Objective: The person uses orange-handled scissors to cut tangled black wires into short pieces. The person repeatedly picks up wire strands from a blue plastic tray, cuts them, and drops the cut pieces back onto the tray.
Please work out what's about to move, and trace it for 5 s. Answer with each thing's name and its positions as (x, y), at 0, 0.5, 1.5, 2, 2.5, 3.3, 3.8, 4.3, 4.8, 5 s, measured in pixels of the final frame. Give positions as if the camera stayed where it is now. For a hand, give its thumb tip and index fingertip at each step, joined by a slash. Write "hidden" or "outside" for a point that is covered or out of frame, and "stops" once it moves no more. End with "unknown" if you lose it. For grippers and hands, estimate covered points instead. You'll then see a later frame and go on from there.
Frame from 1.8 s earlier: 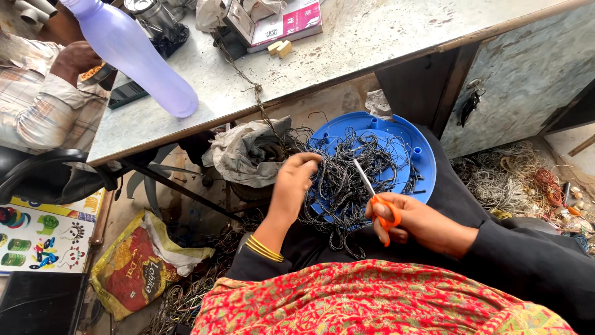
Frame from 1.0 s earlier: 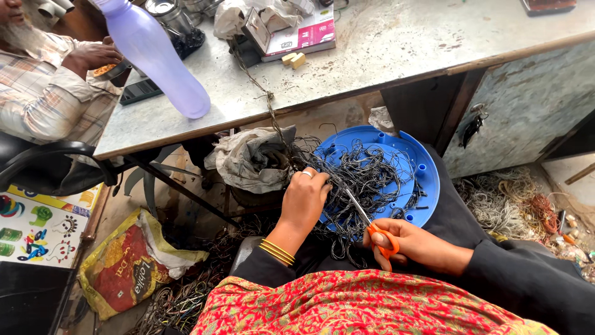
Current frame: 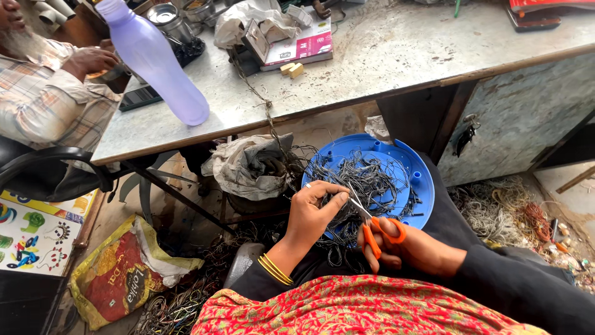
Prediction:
orange-handled scissors: (372, 221) (370, 221) (473, 164) (386, 211) (375, 221) stops
tangled bundle of black wires: (351, 191) (351, 190) (346, 185) (348, 202) (347, 202) (348, 197) stops
left hand: (343, 195)/(344, 191) (345, 199)/(350, 196) (415, 191)/(423, 176) (332, 186)/(331, 181) (339, 183)/(335, 182) (344, 199)/(333, 189) (346, 201)/(331, 178) (338, 187)/(335, 181) (336, 189)/(340, 185) (340, 183)/(337, 182)
right hand: (382, 219)/(362, 244) (374, 218)/(361, 240) (526, 160)/(447, 187) (393, 216)/(377, 230) (382, 215)/(367, 241) (382, 215)/(366, 240) (382, 216)/(367, 241) (383, 216)/(366, 240) (383, 220)/(366, 241) (387, 225)/(365, 242)

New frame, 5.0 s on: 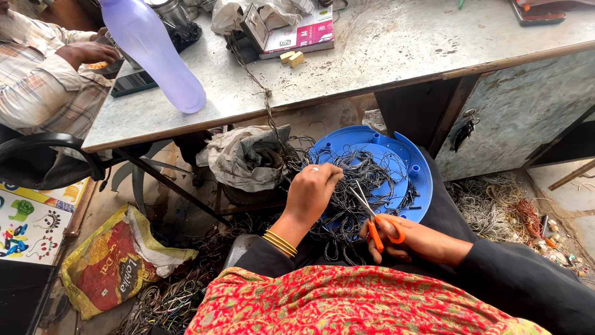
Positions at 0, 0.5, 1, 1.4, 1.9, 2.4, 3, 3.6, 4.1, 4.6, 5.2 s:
orange-handled scissors: (375, 218) (376, 217) (377, 214) (422, 181) (438, 183) (435, 186) (385, 215) (389, 212) (389, 211) (408, 193) (429, 183)
tangled bundle of black wires: (350, 189) (352, 186) (353, 186) (358, 180) (360, 184) (372, 189) (371, 183) (369, 184) (367, 183) (371, 184) (373, 185)
left hand: (342, 175)/(339, 174) (355, 186)/(356, 183) (358, 192)/(360, 189) (386, 196)/(385, 190) (387, 193)/(395, 187) (393, 173)/(395, 171) (358, 175)/(361, 170) (364, 191)/(368, 186) (363, 192)/(368, 188) (376, 184)/(377, 178) (384, 185)/(391, 174)
right hand: (388, 219)/(365, 236) (393, 219)/(364, 233) (383, 215)/(370, 230) (440, 191)/(407, 201) (458, 190)/(420, 200) (447, 189)/(419, 204) (388, 216)/(375, 234) (402, 211)/(374, 231) (395, 206)/(372, 232) (416, 195)/(395, 210) (435, 182)/(413, 199)

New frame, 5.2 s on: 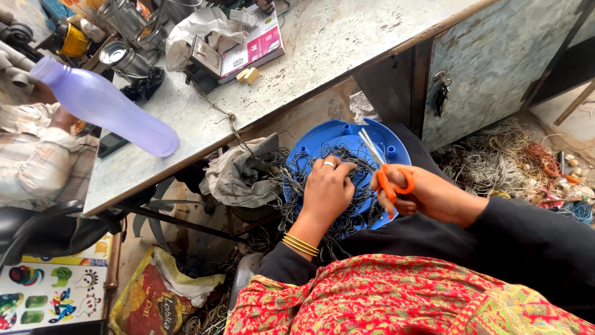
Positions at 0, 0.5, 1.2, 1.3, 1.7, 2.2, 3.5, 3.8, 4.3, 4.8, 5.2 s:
orange-handled scissors: (384, 168) (378, 173) (375, 174) (374, 174) (376, 176) (374, 180) (369, 194) (368, 192) (373, 183) (369, 194) (369, 195)
left hand: (349, 178)/(353, 166) (341, 167)/(339, 159) (334, 171)/(338, 170) (336, 170)/(337, 171) (340, 166)/(339, 162) (338, 177)/(343, 170) (343, 181)/(343, 178) (340, 180)/(340, 177) (305, 158)/(309, 154) (337, 166)/(341, 150) (336, 161)/(335, 146)
right hand: (387, 168)/(375, 187) (384, 171)/(371, 193) (380, 173)/(369, 193) (380, 172)/(368, 192) (380, 177)/(370, 195) (376, 182)/(368, 200) (379, 186)/(360, 219) (375, 186)/(362, 212) (376, 185)/(368, 202) (371, 190)/(367, 213) (370, 191)/(367, 216)

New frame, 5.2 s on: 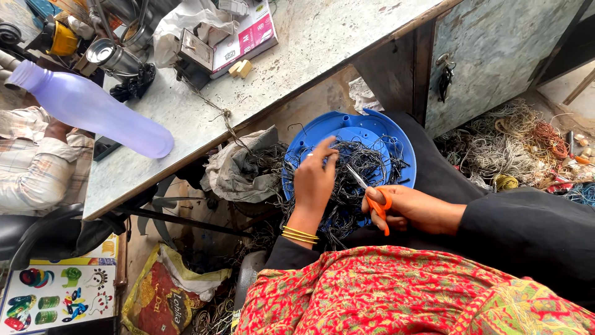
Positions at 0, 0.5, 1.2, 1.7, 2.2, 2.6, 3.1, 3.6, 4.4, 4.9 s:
orange-handled scissors: (369, 191) (363, 197) (364, 193) (375, 187) (376, 212) (372, 213) (372, 210) (368, 208) (411, 151) (402, 168)
tangled bundle of black wires: (343, 181) (338, 182) (336, 183) (334, 183) (331, 179) (328, 179) (326, 180) (329, 177) (334, 177) (334, 177)
left hand: (335, 155)/(333, 140) (326, 173)/(326, 166) (324, 178)/(327, 171) (343, 201)/(343, 196) (340, 192)/(337, 188) (338, 189)/(334, 188) (350, 196)/(344, 194) (350, 195)/(346, 197) (401, 192)/(391, 188) (339, 178)/(344, 168)
right hand: (370, 186)/(368, 212) (368, 199)/(362, 221) (365, 201)/(367, 213) (377, 193)/(373, 210) (379, 211)/(380, 233) (376, 212)/(377, 236) (372, 211)/(373, 231) (368, 215)/(368, 228) (413, 158)/(403, 175) (402, 179)/(393, 188)

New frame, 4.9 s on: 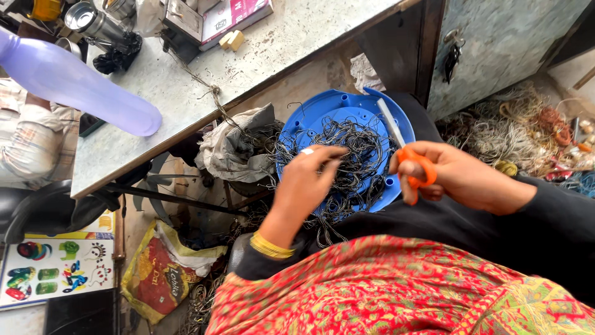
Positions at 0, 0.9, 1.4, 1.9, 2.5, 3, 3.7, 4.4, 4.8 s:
orange-handled scissors: (403, 153) (384, 168) (375, 184) (370, 191) (368, 194) (363, 196) (360, 197) (359, 198) (359, 193)
tangled bundle of black wires: (342, 161) (317, 163) (319, 164) (318, 160) (314, 164) (315, 162) (314, 164) (320, 167) (326, 169)
left hand: (337, 162)/(343, 151) (292, 158)/(278, 133) (306, 176)/(309, 166) (319, 195)/(316, 169) (313, 180)/(313, 167) (318, 178)/(315, 171) (311, 169)/(305, 169) (309, 163)/(313, 166) (323, 172)/(327, 174)
right hand: (403, 164)/(393, 173) (383, 184)/(377, 186) (375, 204)/(370, 201) (370, 211)/(367, 206) (368, 213)/(364, 209) (364, 216)/(360, 211) (361, 216)/(358, 212) (360, 202)/(358, 217) (359, 192)/(356, 212)

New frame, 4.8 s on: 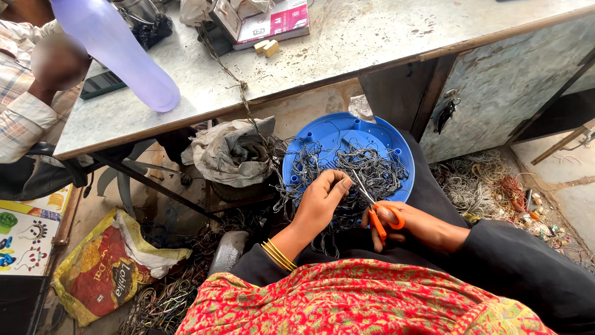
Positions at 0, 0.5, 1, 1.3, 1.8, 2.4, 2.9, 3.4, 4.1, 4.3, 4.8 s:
orange-handled scissors: (375, 207) (377, 204) (382, 208) (382, 209) (383, 215) (379, 215) (375, 212) (379, 207) (377, 213) (386, 210) (394, 200)
tangled bundle of black wires: (351, 179) (351, 185) (350, 185) (344, 182) (346, 179) (351, 180) (355, 178) (373, 172) (384, 170) stops
left hand: (348, 181)/(348, 184) (336, 172)/(337, 174) (320, 188)/(326, 185) (340, 218)/(337, 216) (329, 190)/(329, 183) (352, 201)/(352, 194) (350, 192)/(350, 188) (362, 194)/(360, 190) (334, 110)/(337, 109) (335, 119)/(340, 114) (327, 187)/(333, 184)
right hand: (377, 205)/(367, 225) (380, 211)/(370, 220) (391, 218)/(369, 226) (396, 216)/(372, 231) (400, 220)/(372, 238) (395, 220)/(368, 237) (382, 221)/(367, 231) (386, 204)/(369, 232) (379, 232)/(377, 236) (385, 227)/(380, 231) (391, 212)/(383, 216)

